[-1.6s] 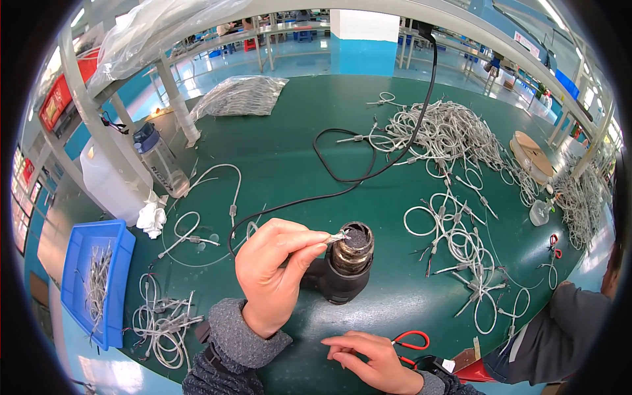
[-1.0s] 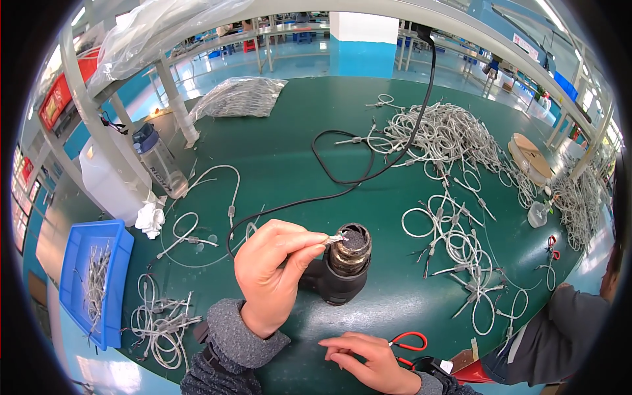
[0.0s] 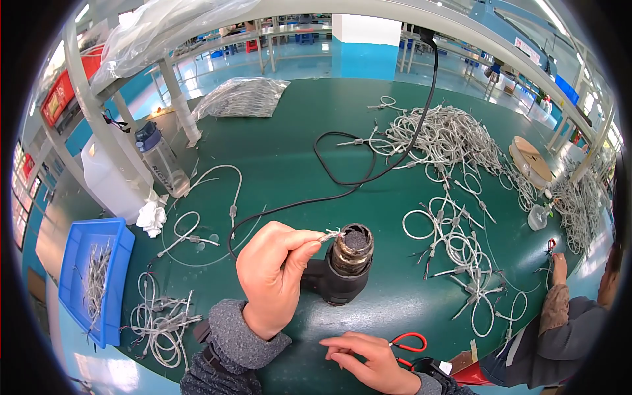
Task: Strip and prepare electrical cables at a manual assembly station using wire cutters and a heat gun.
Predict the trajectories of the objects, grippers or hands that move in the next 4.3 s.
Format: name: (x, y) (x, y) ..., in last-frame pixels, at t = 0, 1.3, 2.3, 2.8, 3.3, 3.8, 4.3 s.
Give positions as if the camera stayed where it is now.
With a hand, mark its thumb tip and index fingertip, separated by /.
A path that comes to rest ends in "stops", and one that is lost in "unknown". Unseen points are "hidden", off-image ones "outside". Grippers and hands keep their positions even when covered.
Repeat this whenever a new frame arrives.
grey cable with stripped end: (328, 236) (306, 298) outside outside stops
red-handled scissors: (405, 348) (389, 360) outside stops
left hand: (318, 243)/(314, 234) (297, 310)/(293, 299) outside outside stops

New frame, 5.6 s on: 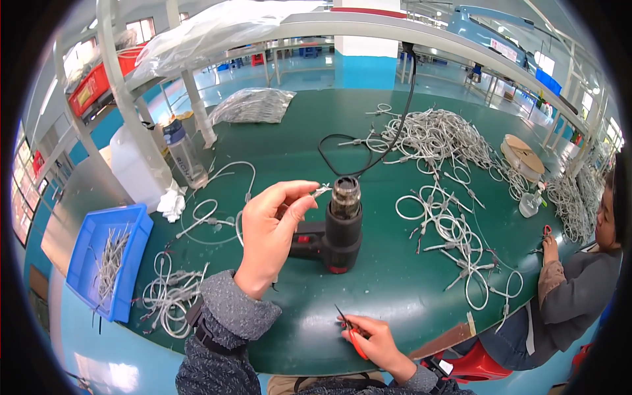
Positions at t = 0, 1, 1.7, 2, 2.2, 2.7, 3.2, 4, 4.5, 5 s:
grey cable with stripped end: (320, 192) (334, 189) (335, 189) (335, 190) (333, 189) (333, 188) (335, 189) (303, 218) (267, 284) (282, 345)
red-handled scissors: (353, 334) (356, 339) (354, 338) (355, 338) (355, 338) (354, 337) (353, 336) (357, 334) (373, 315) (373, 314)
left hand: (307, 200)/(313, 189) (324, 191)/(327, 184) (325, 191)/(326, 184) (325, 190)/(326, 185) (324, 191)/(323, 185) (326, 196)/(324, 182) (326, 198)/(326, 184) (290, 220)/(309, 220) (253, 291)/(271, 290) (272, 348)/(286, 353)
right hand: (344, 335)/(342, 318) (347, 336)/(347, 319) (349, 336)/(345, 320) (349, 336)/(346, 320) (349, 336)/(345, 320) (350, 335)/(346, 320) (349, 334)/(345, 319) (349, 335)/(346, 318) (375, 320)/(371, 308) (355, 337)/(352, 332)

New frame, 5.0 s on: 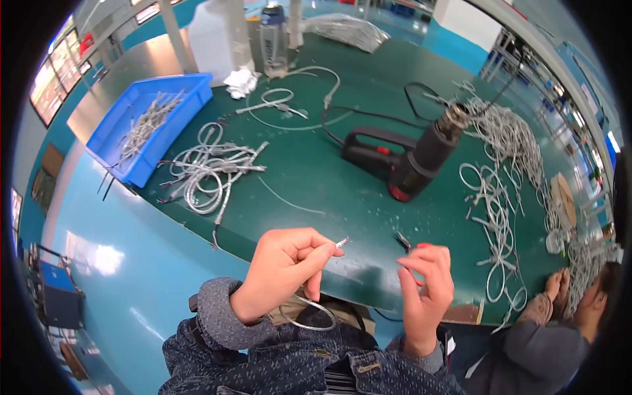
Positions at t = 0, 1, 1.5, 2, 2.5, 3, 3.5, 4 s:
grey cable with stripped end: (338, 245) (353, 288) (352, 289) (351, 288) (353, 289) (327, 261) (213, 128) hidden
left hand: (327, 244)/(335, 258) (349, 286)/(353, 278) (349, 288)/(348, 281) (349, 288)/(348, 281) (350, 290)/(349, 283) (320, 267)/(324, 265) (228, 144)/(229, 139) (306, 249)/(320, 224)
right hand: (405, 267)/(408, 257) (366, 292)/(370, 280) (361, 296)/(368, 289) (361, 292)/(371, 286) (364, 291)/(371, 283) (400, 283)/(408, 269) (394, 279)/(397, 268) (465, 229)/(469, 220)

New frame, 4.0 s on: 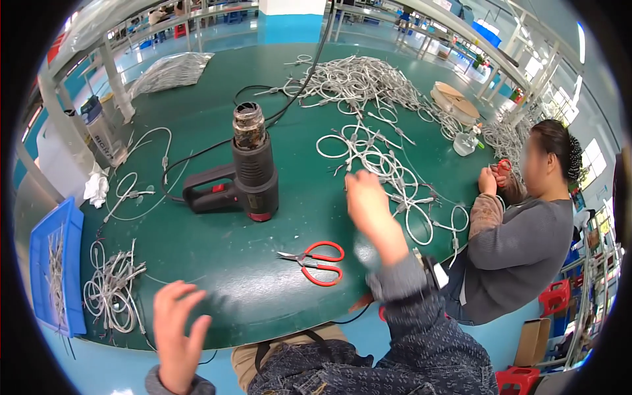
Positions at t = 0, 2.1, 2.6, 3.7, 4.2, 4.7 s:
grey cable with inline connector: hidden (283, 340) (277, 339) (257, 336) (262, 341) (265, 341)
left hand: (203, 320)/(196, 295) (243, 303)/(249, 291) (245, 301)/(245, 292) (245, 302)/(244, 298) (245, 302)/(241, 296) (246, 308)/(236, 299)
right hand: (352, 196)/(351, 186) (267, 302)/(253, 313) (255, 306)/(248, 319) (253, 306)/(250, 309) (257, 305)/(251, 314) (256, 308)/(253, 316)

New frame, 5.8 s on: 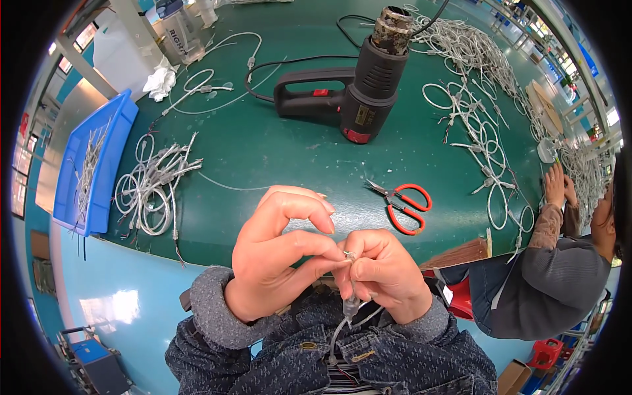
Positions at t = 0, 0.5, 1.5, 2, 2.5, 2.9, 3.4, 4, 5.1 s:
grey cable with inline connector: (351, 305) (349, 298) (355, 302) (351, 303) (344, 293) (346, 291) (347, 291) (342, 288) (342, 278)
left hand: (345, 266)/(335, 257) (343, 259)/(333, 249) (340, 262)/(327, 249) (338, 261)/(330, 250) (334, 258)/(323, 245) (329, 252)/(325, 240) (327, 246)/(327, 243) (327, 235)/(328, 232) (332, 240)/(328, 233)
right hand: (348, 263)/(352, 272) (344, 259)/(346, 265) (346, 263)/(347, 275) (344, 265)/(346, 273) (338, 255)/(334, 262) (339, 250)/(334, 259) (337, 250)/(335, 259) (340, 238)/(327, 255) (338, 243)/(335, 245)

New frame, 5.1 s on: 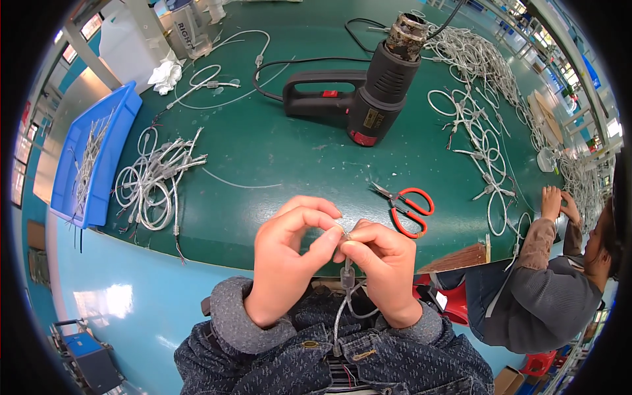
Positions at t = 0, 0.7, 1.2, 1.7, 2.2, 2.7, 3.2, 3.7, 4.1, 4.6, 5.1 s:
grey cable with inline connector: (348, 278) (348, 279) (345, 287) (330, 257) (332, 252) (335, 246) hidden hidden hidden (356, 277) (361, 265)
left hand: (339, 240)/(335, 234) (329, 239)/(331, 229) (314, 234)/(312, 229) (297, 207)/(300, 207) (309, 197)/(310, 194) (327, 198)/(328, 192) (320, 200)/(316, 195) (317, 202)/(313, 197) (323, 204)/(315, 206) (333, 214)/(331, 213) (355, 229)/(358, 217)
right hand: (344, 244)/(341, 246) (342, 247)/(343, 245) (326, 235)/(319, 237) (324, 216)/(322, 222) (322, 214)/(323, 219) (320, 212)/(321, 220) (331, 211)/(325, 216) (342, 211)/(337, 218) (342, 211)/(340, 220) (341, 224)/(336, 227) (363, 234)/(364, 232)

